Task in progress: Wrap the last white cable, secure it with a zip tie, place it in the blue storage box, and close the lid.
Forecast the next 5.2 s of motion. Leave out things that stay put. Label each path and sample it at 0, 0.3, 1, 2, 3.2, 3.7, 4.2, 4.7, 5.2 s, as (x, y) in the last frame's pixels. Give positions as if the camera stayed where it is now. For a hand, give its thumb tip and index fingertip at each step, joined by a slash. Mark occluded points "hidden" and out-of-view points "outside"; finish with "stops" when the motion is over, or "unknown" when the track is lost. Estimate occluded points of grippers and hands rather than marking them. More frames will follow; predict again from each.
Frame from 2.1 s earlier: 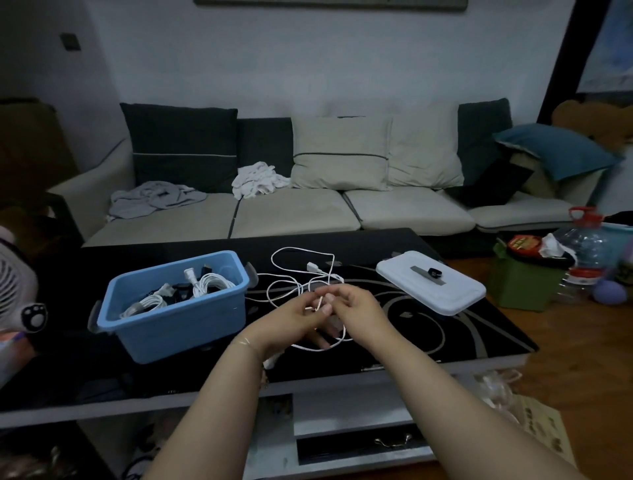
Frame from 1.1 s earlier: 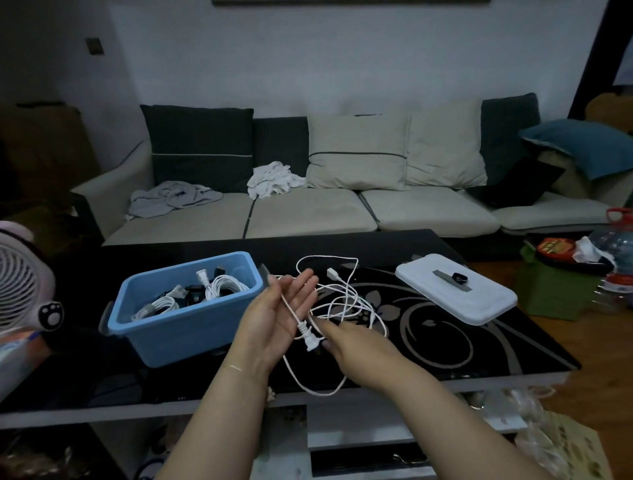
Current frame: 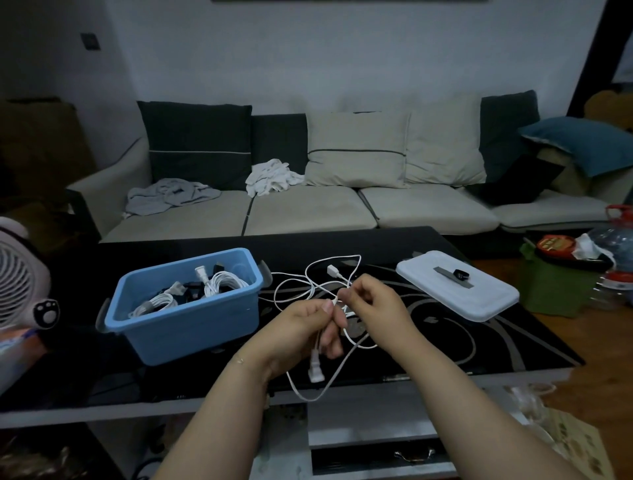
white power cable: (324, 297) (317, 311) (325, 300) (314, 316) (324, 298) (332, 302) (324, 312) (332, 306) (336, 310)
left hand: (336, 302)/(346, 325) (308, 278)/(330, 273) (317, 294)/(323, 299) (305, 277)/(334, 274) (331, 298)/(330, 323) (336, 298)/(355, 329) (306, 279)/(327, 275) (311, 281)/(309, 270) (361, 317)/(332, 330)
right hand: (336, 290)/(349, 302) (321, 308)/(310, 296) (310, 338)/(314, 341) (325, 299)/(322, 309) (326, 323)/(334, 330) (341, 301)/(350, 309) (324, 323)/(330, 327) (338, 337)/(326, 331) (367, 319)/(356, 328)

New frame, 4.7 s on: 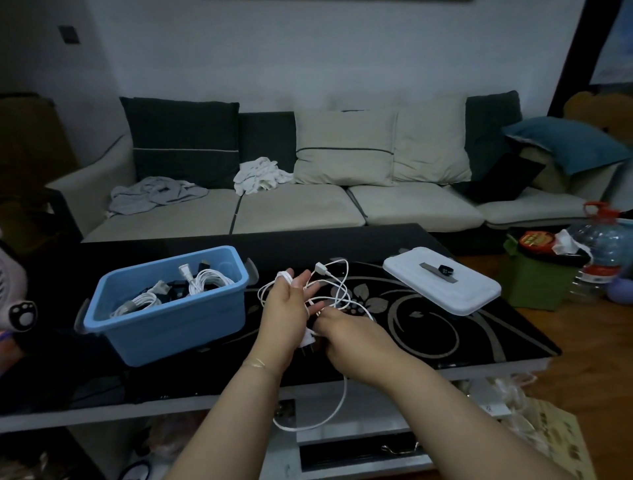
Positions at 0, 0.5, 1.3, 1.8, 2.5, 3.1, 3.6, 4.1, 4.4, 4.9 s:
white power cable: (318, 302) (322, 306) (314, 307) (318, 308) (331, 315) (325, 332) (323, 313) (328, 314) (338, 324) (346, 340)
left hand: (297, 277)/(295, 267) (346, 312)/(318, 325) (290, 272)/(318, 264) (295, 271)/(297, 263) (356, 326)/(340, 337) (324, 282)/(349, 300) (309, 281)/(319, 265) (322, 293)/(319, 282) (350, 317)/(331, 326) (337, 314)/(347, 332)
right hand: (324, 333)/(313, 327) (353, 314)/(342, 323) (327, 307)/(333, 309) (310, 327)/(320, 333) (335, 314)/(343, 307) (334, 310)/(321, 305) (346, 339)/(333, 338) (324, 342)/(319, 330) (342, 321)/(336, 311) (344, 315)/(353, 319)

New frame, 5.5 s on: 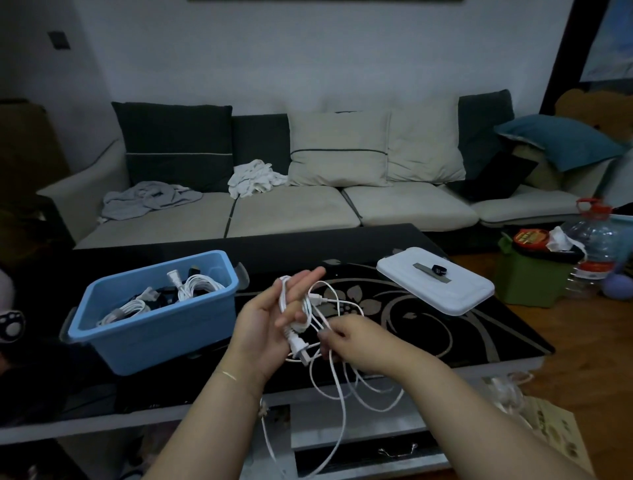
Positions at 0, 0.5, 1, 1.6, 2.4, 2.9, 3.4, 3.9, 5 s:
white power cable: (316, 332) (310, 339) (338, 360) (345, 360) (306, 349) (313, 345) (325, 364) (336, 362) (321, 357)
left hand: (287, 278)/(316, 275) (295, 280)/(298, 270) (329, 308)/(322, 327) (327, 307)/(338, 332) (292, 281)/(308, 274) (309, 298)/(297, 269) (355, 322)/(322, 325) (339, 321)/(354, 325) (331, 295)/(357, 293)
right hand: (318, 327)/(325, 351) (316, 349)/(315, 354) (332, 340)/(346, 341) (327, 313)/(338, 316) (303, 333)/(303, 336) (310, 351)/(322, 358) (331, 343)/(324, 330) (332, 297)/(338, 302) (319, 294)/(311, 312)

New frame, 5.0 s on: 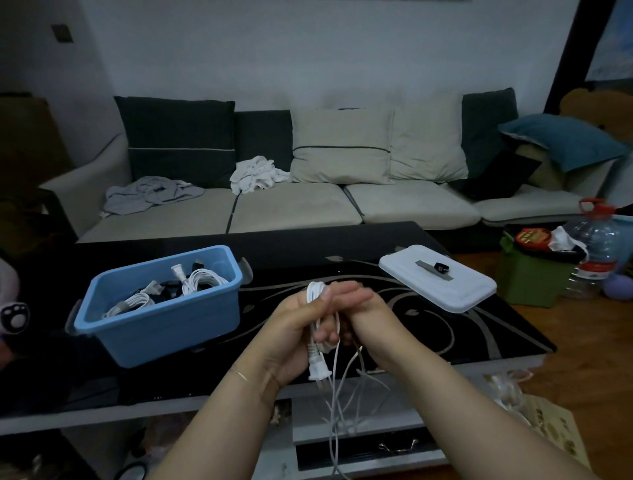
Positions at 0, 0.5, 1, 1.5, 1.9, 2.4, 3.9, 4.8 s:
white power cable: (326, 351) (315, 341) (320, 338) (336, 354) (343, 351) (323, 345) (336, 338) (321, 331)
left hand: (337, 289)/(362, 288) (311, 286)/(313, 269) (311, 295)/(300, 261) (348, 316)/(340, 335) (339, 326)/(348, 342) (309, 278)/(348, 286) (348, 345)/(340, 359) (314, 292)/(331, 271)
right hand: (324, 289)/(316, 307) (314, 332)/(308, 341) (311, 341)/(315, 350) (333, 316)/(328, 303) (326, 316)/(338, 316) (324, 297)/(310, 307) (327, 304)/(338, 306) (320, 308)/(315, 304)

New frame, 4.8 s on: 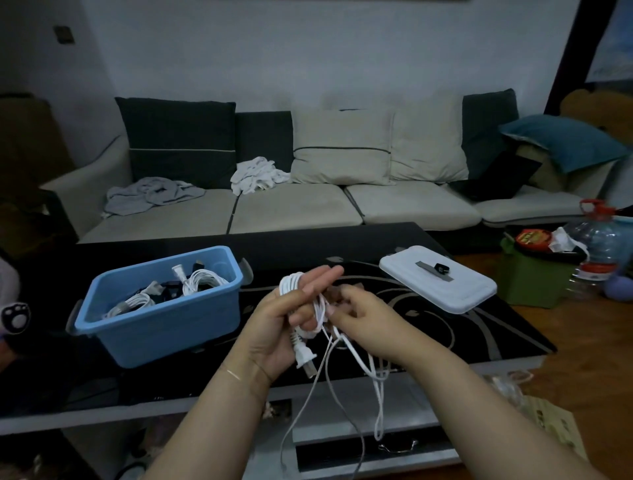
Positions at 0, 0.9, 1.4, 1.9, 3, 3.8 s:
white power cable: (321, 332) (303, 327) (287, 323) (288, 318) (347, 338) (327, 315)
left hand: (314, 293)/(331, 272) (285, 260)/(320, 272) (277, 268)/(304, 264) (280, 266)/(301, 261) (343, 355)/(312, 352) (291, 276)/(296, 308)
right hand: (320, 308)/(315, 305) (360, 342)/(358, 349) (312, 322)/(307, 318) (299, 327)/(298, 338) (361, 304)/(356, 292) (335, 308)/(340, 330)

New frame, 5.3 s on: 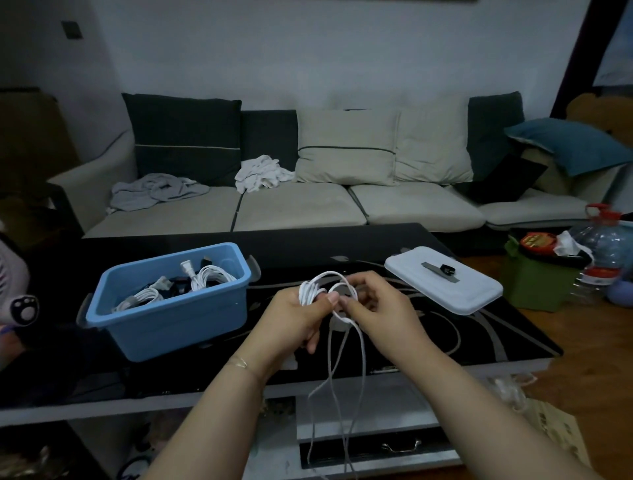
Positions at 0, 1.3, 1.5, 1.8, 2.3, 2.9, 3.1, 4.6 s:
white power cable: (326, 297) (318, 298) (318, 295) (320, 297) (313, 308) (307, 306) (308, 306) (293, 307)
left hand: (334, 292)/(326, 316) (323, 293)/(321, 316) (322, 285)/(320, 308) (314, 291)/(308, 317) (310, 297)/(308, 306) (299, 291)/(290, 313) (289, 288)/(280, 312) (268, 291)/(264, 310)
right hand: (339, 297)/(341, 282) (321, 328)/(350, 340) (333, 299)/(336, 312) (337, 291)/(337, 300) (345, 289)/(335, 285) (346, 286)/(346, 296) (344, 289)/(351, 301) (340, 339)/(346, 335)

